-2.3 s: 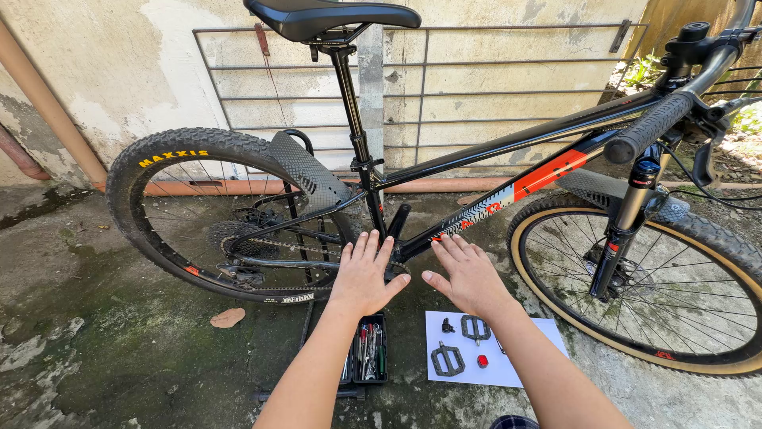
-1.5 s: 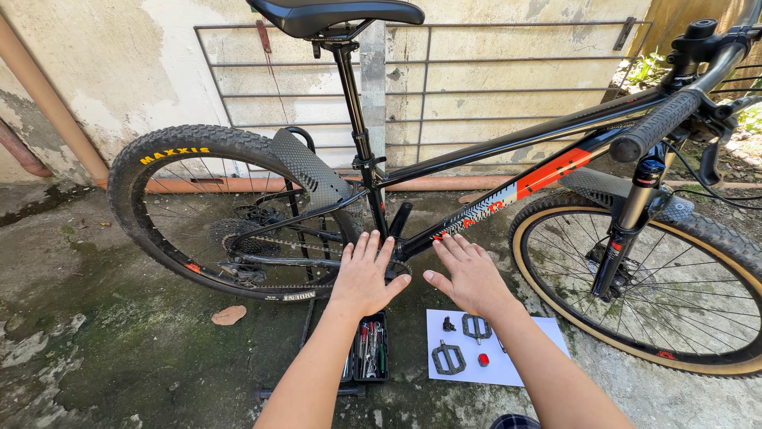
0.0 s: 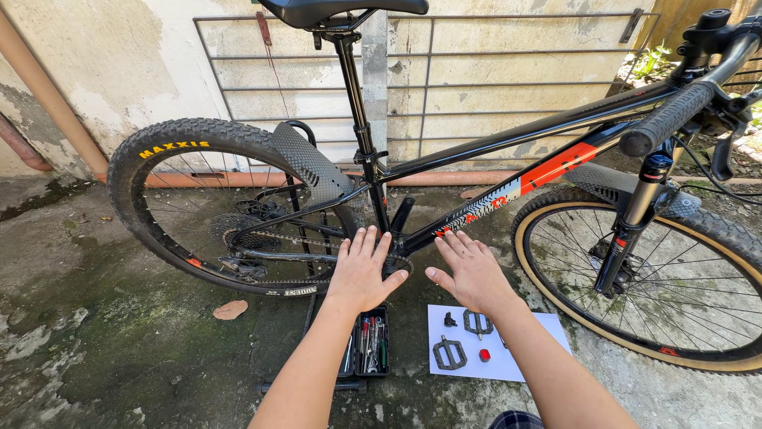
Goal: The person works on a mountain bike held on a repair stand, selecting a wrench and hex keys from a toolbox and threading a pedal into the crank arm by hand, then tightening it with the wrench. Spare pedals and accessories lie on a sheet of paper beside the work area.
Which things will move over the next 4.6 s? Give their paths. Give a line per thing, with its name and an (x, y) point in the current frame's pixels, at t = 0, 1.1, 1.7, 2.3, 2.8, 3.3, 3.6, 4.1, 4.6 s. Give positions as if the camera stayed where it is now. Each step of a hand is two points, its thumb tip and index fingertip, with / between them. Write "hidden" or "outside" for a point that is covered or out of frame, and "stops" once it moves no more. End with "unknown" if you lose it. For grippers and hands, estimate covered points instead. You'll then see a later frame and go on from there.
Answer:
left hand: (405, 273)/(385, 232) (389, 298)/(369, 263) (371, 323)/(356, 287) (380, 330)/(371, 313) (404, 346)/(397, 334) (410, 361)/(403, 351) (409, 368)/(402, 359) stops
right hand: (429, 271)/(442, 238) (419, 301)/(428, 270) (418, 325)/(422, 297) (452, 332)/(460, 317) (454, 356)/(465, 352) (454, 373)/(462, 372) (448, 386)/(455, 374) (452, 397)/(455, 384) (437, 377)/(439, 375)

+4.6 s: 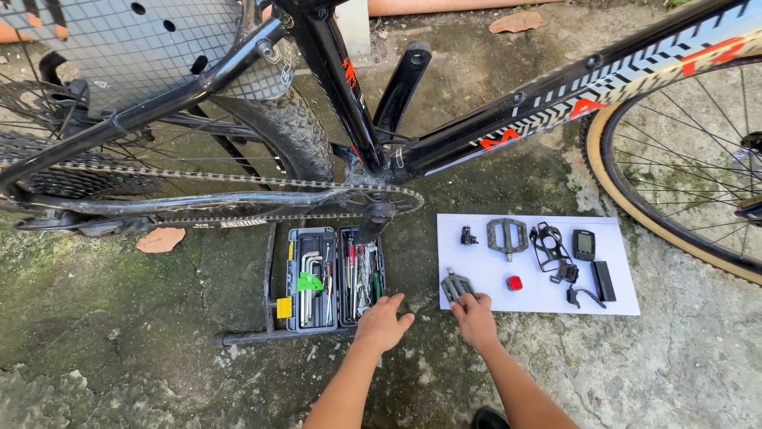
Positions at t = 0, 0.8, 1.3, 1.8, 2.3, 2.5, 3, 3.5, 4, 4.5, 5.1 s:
dark grey flat pedal: (458, 291) (396, 293) (375, 287) (373, 279) stops
left hand: (410, 316)/(398, 293) (391, 287)/(391, 279) (364, 274)/(372, 273) (355, 244)/(363, 230) (351, 247)/(360, 232) (356, 253)/(361, 255) (366, 250)/(364, 257) (368, 251)/(363, 257) (369, 249)/(361, 259) (365, 249)/(360, 257) (362, 246)/(360, 248)
right hand: (447, 305)/(449, 301) (392, 322)/(399, 311) (391, 277)/(384, 278) (382, 272)/(379, 268) (379, 271)/(377, 268) (380, 271)/(375, 269) (381, 271)/(377, 268) stops

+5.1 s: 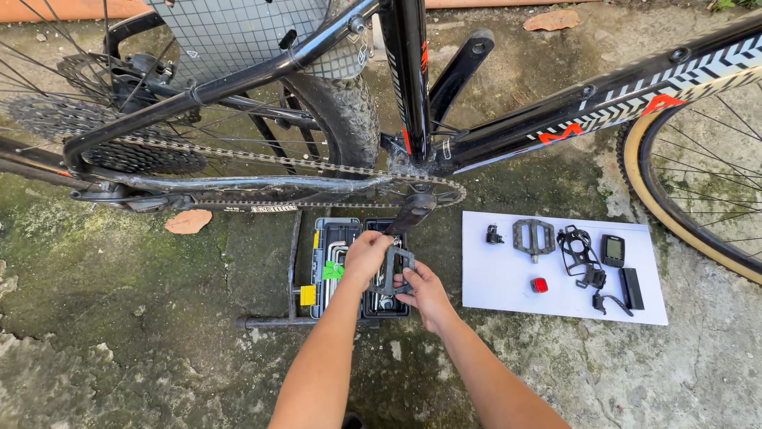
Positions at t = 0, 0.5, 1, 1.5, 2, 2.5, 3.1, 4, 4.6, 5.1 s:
left hand: (388, 238)/(385, 241) (387, 241)/(387, 245) (392, 241)/(387, 247) (322, 253)/(322, 253) (335, 261)/(337, 263) (343, 268)/(344, 266) (357, 293)/(355, 292) (388, 299)/(386, 306) (392, 300)/(392, 295) (395, 289)/(387, 283)
right hand: (407, 271)/(401, 264) (411, 270)/(404, 263) (411, 269)/(404, 262) (424, 263)/(416, 259) (434, 264)/(426, 260) (437, 265)/(429, 260) (437, 266)/(430, 262) (436, 280)/(428, 276) (440, 282)/(433, 279) (439, 287)/(432, 282)

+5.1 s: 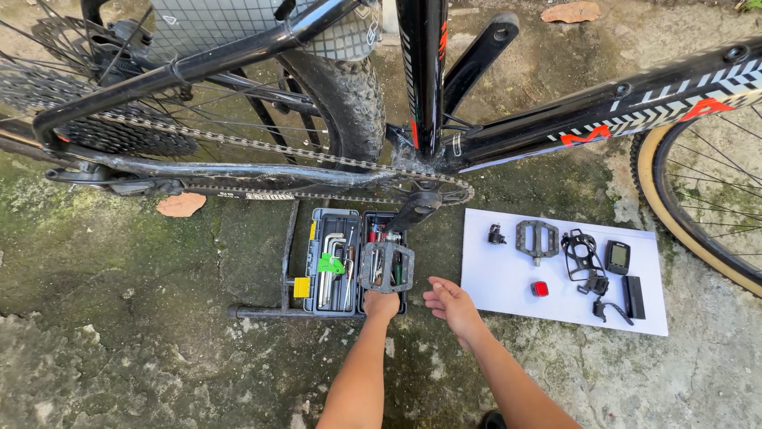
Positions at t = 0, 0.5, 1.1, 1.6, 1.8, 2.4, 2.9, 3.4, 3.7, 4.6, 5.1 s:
silver combination wrench: hidden hidden hidden (375, 275) (372, 283) (428, 317) (456, 238) (436, 232) (450, 236) (445, 244) (446, 246)
left hand: (392, 284)/(384, 278) (390, 294)/(374, 293) (387, 286)/(386, 282) (389, 281)/(384, 283) (372, 293)/(375, 300) (413, 347)/(416, 341) (365, 251)/(357, 241) (377, 253)/(355, 234) (394, 240)/(385, 236) (389, 238)/(394, 236) (358, 237)/(361, 228)
right hand: (437, 285)/(430, 279) (442, 289)/(435, 284) (445, 294)/(439, 287) (436, 296)/(432, 290) (424, 300)/(420, 293) (440, 289)/(429, 298) (474, 231)/(462, 234) (449, 227)/(438, 229) (477, 231)/(463, 231) (471, 241)/(458, 242) (477, 243)/(459, 244)

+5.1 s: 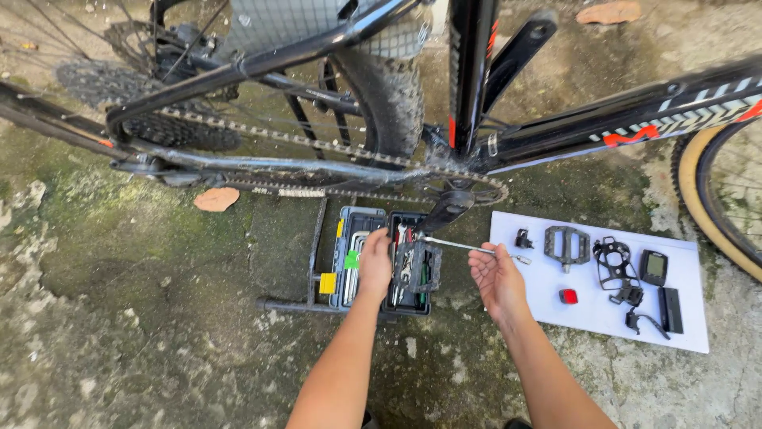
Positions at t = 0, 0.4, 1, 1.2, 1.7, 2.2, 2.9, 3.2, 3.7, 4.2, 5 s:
silver combination wrench: (473, 248) (472, 251) (451, 240) (434, 247) (457, 239) (473, 241) (494, 245) (482, 244) (473, 241) (475, 241) (473, 258)
left hand: (384, 236)/(387, 227) (410, 255)/(411, 241) (409, 257)/(410, 243) (409, 255)/(412, 244) (407, 253)/(411, 245) (419, 241)/(419, 242) (424, 235)/(426, 240) (413, 232)/(419, 241) (412, 236)/(419, 242) (411, 237)/(419, 244) (426, 243)/(433, 243)
right hand: (504, 246)/(486, 247) (505, 250)/(484, 249) (444, 237)/(445, 239) (421, 245)/(428, 241) (453, 239)/(452, 240) (491, 239)/(477, 241) (519, 242)/(503, 243) (504, 239)/(487, 243) (486, 233)/(471, 238) (491, 235)/(478, 232) (500, 256)/(482, 258)

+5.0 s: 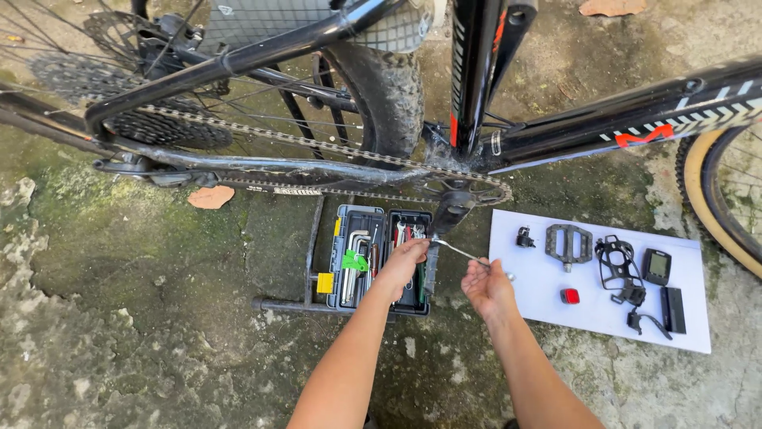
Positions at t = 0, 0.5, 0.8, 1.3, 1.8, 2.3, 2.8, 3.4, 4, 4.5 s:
silver combination wrench: (473, 257) (482, 259) (503, 265) (500, 244) (497, 240) (491, 239) stops
left hand: (425, 242)/(432, 242) (431, 243)/(438, 244) (433, 243)/(446, 246) (436, 239)/(440, 242) stops
right hand: (500, 255)/(482, 257) (515, 260)/(493, 258) (536, 262)/(515, 262) (518, 239)/(507, 244) (512, 235)/(502, 242) (500, 233)/(491, 245) stops

